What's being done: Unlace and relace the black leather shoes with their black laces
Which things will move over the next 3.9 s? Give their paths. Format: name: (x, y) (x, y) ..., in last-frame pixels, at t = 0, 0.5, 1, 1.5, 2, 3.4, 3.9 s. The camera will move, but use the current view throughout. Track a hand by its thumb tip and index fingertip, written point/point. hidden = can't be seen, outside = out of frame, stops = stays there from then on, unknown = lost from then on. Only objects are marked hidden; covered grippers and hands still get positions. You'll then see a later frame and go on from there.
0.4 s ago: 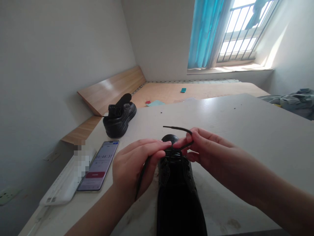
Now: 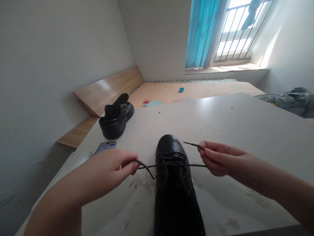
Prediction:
black shoelace: (172, 163) (173, 164) (173, 165) (174, 157) stops
left hand: (138, 161)/(132, 173) (163, 166)/(160, 170) (161, 167)/(151, 185) (173, 158)/(174, 162) (173, 154)/(174, 153) (176, 156)/(172, 162) (176, 157)/(172, 161)
right hand: (201, 145)/(201, 159) (186, 165)/(184, 166) (189, 170)/(202, 182) (178, 160)/(175, 159) (179, 162)/(177, 165) (180, 154)/(183, 164) (177, 153)/(178, 162)

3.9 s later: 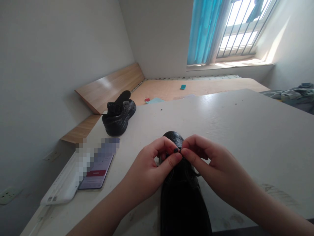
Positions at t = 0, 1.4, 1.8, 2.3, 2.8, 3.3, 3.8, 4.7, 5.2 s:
left hand: (181, 153)/(177, 156) (180, 154)/(182, 152) (182, 155)/(177, 155) (184, 160)/(183, 163) (177, 147)/(178, 161) (176, 149)/(177, 165) (183, 155)/(181, 169) (180, 150)/(177, 164) (178, 160)/(178, 158)
right hand: (182, 149)/(183, 158) (184, 154)/(186, 165) (182, 155)/(180, 161) (182, 152)/(182, 159) (189, 152)/(185, 161) (185, 155)/(187, 169) (184, 153)/(189, 162) (188, 161)/(181, 164) (184, 157)/(181, 159)

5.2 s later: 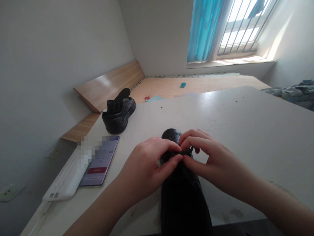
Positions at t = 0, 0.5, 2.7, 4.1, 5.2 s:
black leather shoe: (183, 187) (183, 187) (190, 168) (281, 100) (290, 101)
black shoelace: (182, 153) (181, 152) (288, 78) stops
black leather shoe: (118, 116) (118, 116) (118, 116) (118, 116) (163, 130)
black insole: (123, 96) (123, 96) (123, 96) (123, 96) (160, 108)
left hand: (178, 156)/(179, 155) (177, 156)/(178, 158) (158, 143)/(156, 158) unknown
right hand: (184, 154)/(182, 156) (181, 151)/(182, 161) (197, 198)/(207, 208) (276, 110)/outside (278, 114)/outside

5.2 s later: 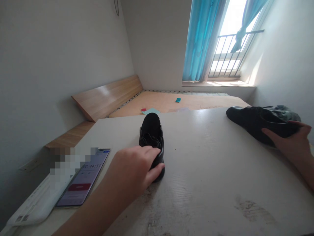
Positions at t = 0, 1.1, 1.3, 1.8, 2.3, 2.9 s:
black leather shoe: (265, 124) (257, 123) (252, 123) stops
black leather shoe: (153, 146) (174, 185) (173, 185) (168, 185) (171, 181) (172, 186)
black shoelace: hidden (159, 170) (155, 166) (156, 152) (186, 116) (189, 158)
black insole: (152, 125) (160, 141) (159, 141) (153, 133) (164, 153) (159, 137)
left hand: (160, 162)/(158, 154) (160, 171)/(167, 172) (157, 168)/(162, 171) (145, 138)/(156, 146) (149, 141)/(149, 139) (140, 143)/(148, 122)
right hand: (258, 134)/(292, 122) (248, 132)/(259, 119) (205, 160)/(198, 140) (164, 160)/(162, 164) (180, 118)/(188, 119) (174, 126)/(160, 136)

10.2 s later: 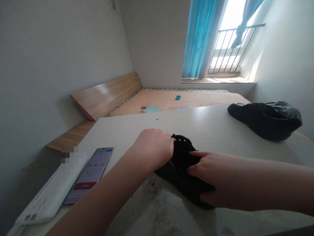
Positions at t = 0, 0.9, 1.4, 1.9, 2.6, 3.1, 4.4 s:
black leather shoe: (183, 173) (182, 173) (188, 184) (190, 185) (193, 186) (184, 184) (184, 184)
black shoelace: hidden hidden (190, 151) (190, 151) (191, 132) (171, 130) (147, 122)
left hand: (173, 139)/(165, 151) (173, 139)/(165, 150) (175, 167)/(177, 160) unknown
right hand: (203, 197)/(198, 189) (203, 194)/(202, 198) (195, 226)/(171, 201) unknown

